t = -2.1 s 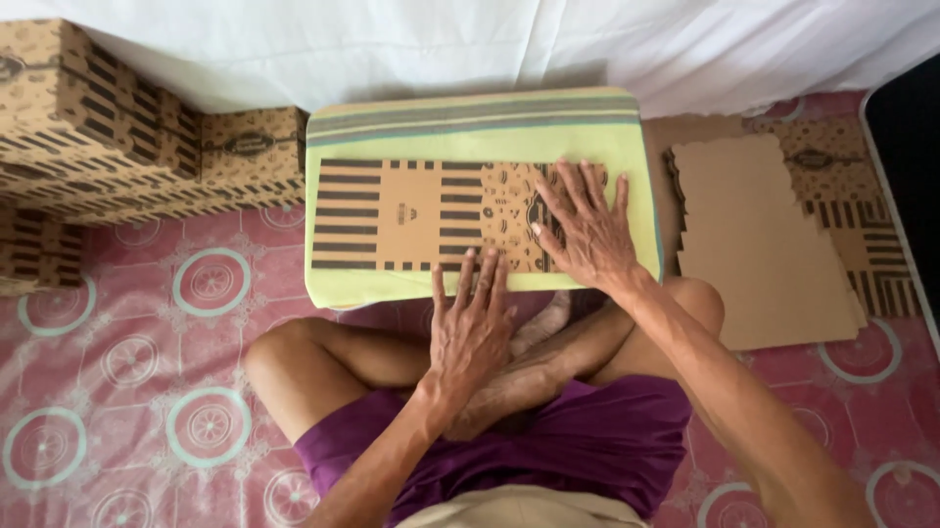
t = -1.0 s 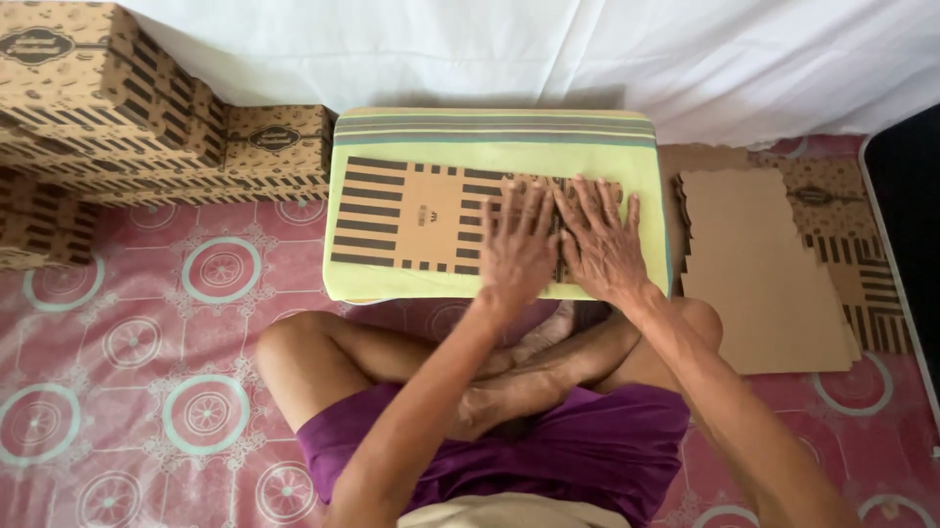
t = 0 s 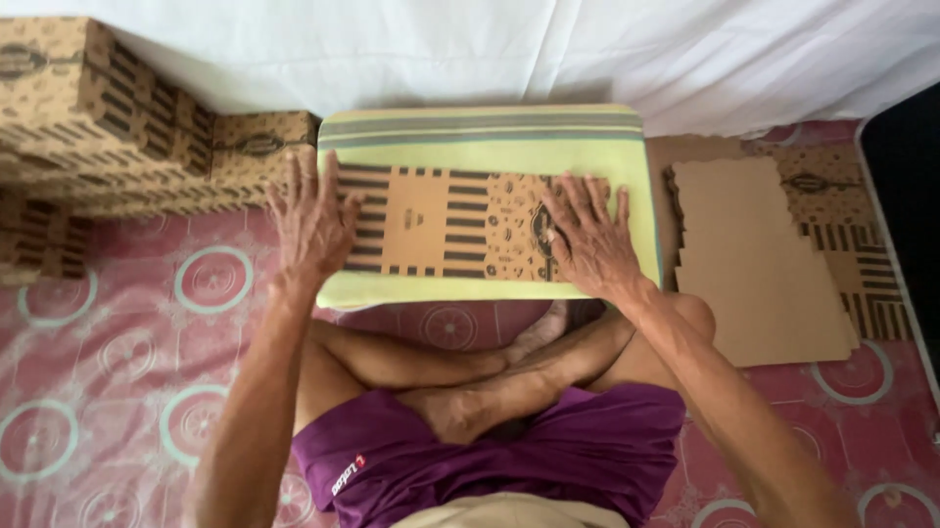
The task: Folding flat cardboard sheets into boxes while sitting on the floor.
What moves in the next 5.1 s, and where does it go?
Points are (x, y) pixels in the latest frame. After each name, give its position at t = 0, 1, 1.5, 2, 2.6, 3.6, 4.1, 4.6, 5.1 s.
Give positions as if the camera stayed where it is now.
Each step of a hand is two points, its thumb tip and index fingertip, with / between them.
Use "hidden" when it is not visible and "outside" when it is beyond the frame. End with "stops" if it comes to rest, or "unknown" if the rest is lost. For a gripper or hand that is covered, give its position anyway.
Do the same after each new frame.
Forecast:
left hand: (361, 196)/(332, 152) (449, 216)/(434, 175) (441, 216)/(434, 177) (450, 214)/(423, 172) (445, 214)/(424, 173) (375, 210)/(352, 169) (377, 212)/(352, 169) (532, 219)/(526, 175) (361, 213)/(356, 171)
right hand: (553, 232)/(541, 186) (506, 234)/(500, 189) (520, 223)/(527, 176) (552, 226)/(561, 178) (559, 228)/(559, 181) (470, 234)/(476, 185) (533, 228)/(548, 180) stops

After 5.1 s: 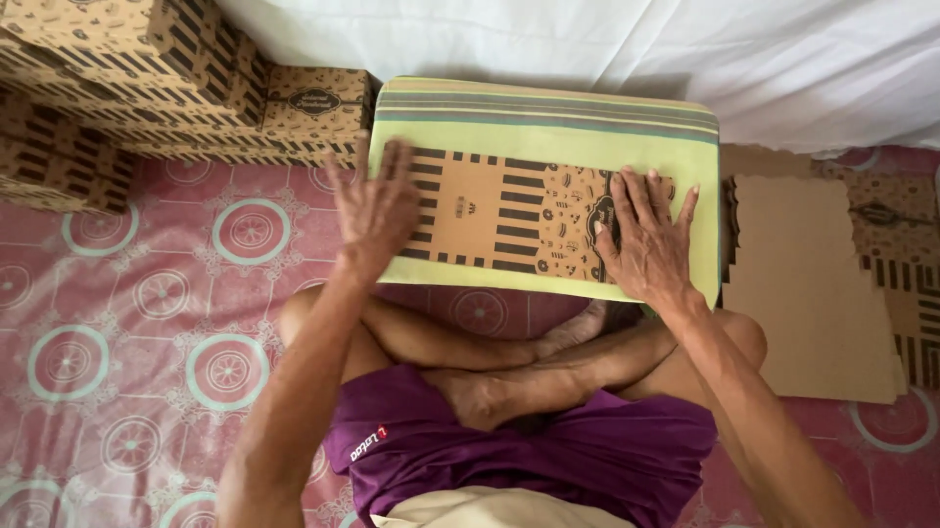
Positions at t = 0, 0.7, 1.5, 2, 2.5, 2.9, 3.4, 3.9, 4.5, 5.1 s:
left hand: (413, 186)/(414, 142) (479, 192)/(446, 147) (446, 187)/(408, 145) (444, 187)/(411, 144) (447, 189)/(413, 145) (449, 190)/(414, 144) (449, 190)/(419, 144) (448, 191)/(417, 145) (561, 225)/(552, 185) (463, 200)/(437, 156)
right hand: (596, 226)/(613, 179) (601, 222)/(617, 176) (645, 177)/(644, 175) (660, 177)/(660, 161) (664, 185)/(668, 158) (643, 186)/(667, 153) (629, 227)/(653, 188) (576, 217)/(594, 171) (579, 222)/(581, 182) (587, 228)/(599, 183)

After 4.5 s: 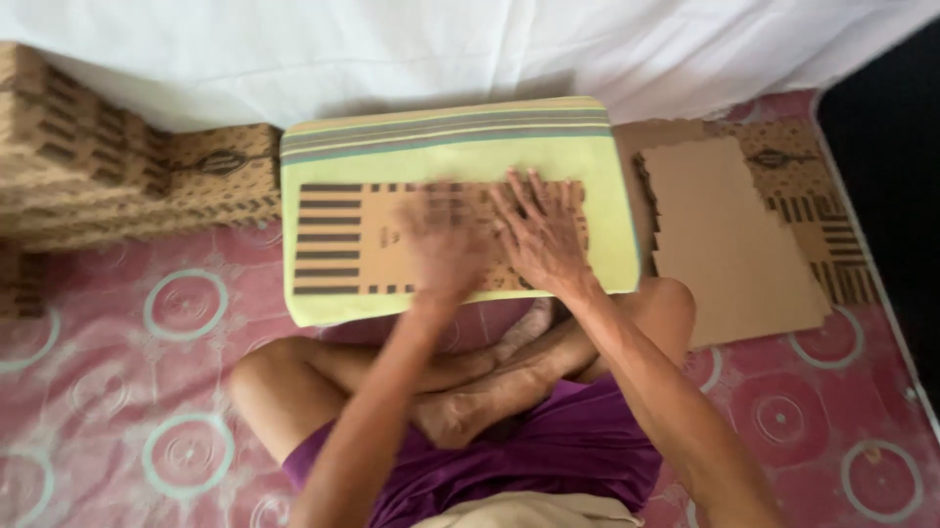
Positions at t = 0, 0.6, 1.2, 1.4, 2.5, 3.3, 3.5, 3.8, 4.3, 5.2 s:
left hand: (482, 231)/(466, 195) (380, 229)/(347, 191) (387, 237)/(353, 199) (468, 225)/(454, 188) (495, 222)/(468, 181) (505, 267)/(487, 227) (504, 224)/(487, 192) (492, 268)/(490, 232) (486, 324)/(484, 283) (423, 293)/(411, 251)
right hand: (499, 225)/(491, 187) (507, 228)/(508, 184) stops

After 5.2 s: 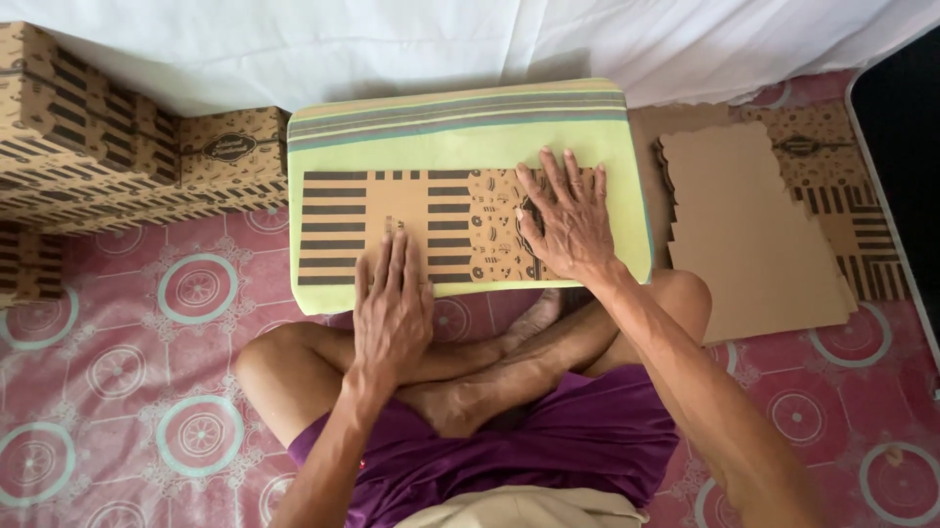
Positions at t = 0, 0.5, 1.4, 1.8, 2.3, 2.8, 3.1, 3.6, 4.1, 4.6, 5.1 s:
left hand: (426, 281)/(415, 237) (487, 240)/(480, 198) (340, 217)/(313, 171) (341, 217)/(315, 173) (340, 216)/(315, 171) (336, 215)/(312, 170) (338, 214)/(310, 173) (572, 219)/(560, 183) (439, 213)/(443, 165) (337, 223)/(313, 171) (337, 214)/(296, 164)
right hand: (522, 212)/(520, 166) (521, 217)/(514, 170) (521, 213)/(519, 165) (380, 233)/(375, 187) (448, 234)/(460, 177) (556, 211)/(572, 164) (560, 216)/(577, 169) (571, 215)/(577, 173) stops

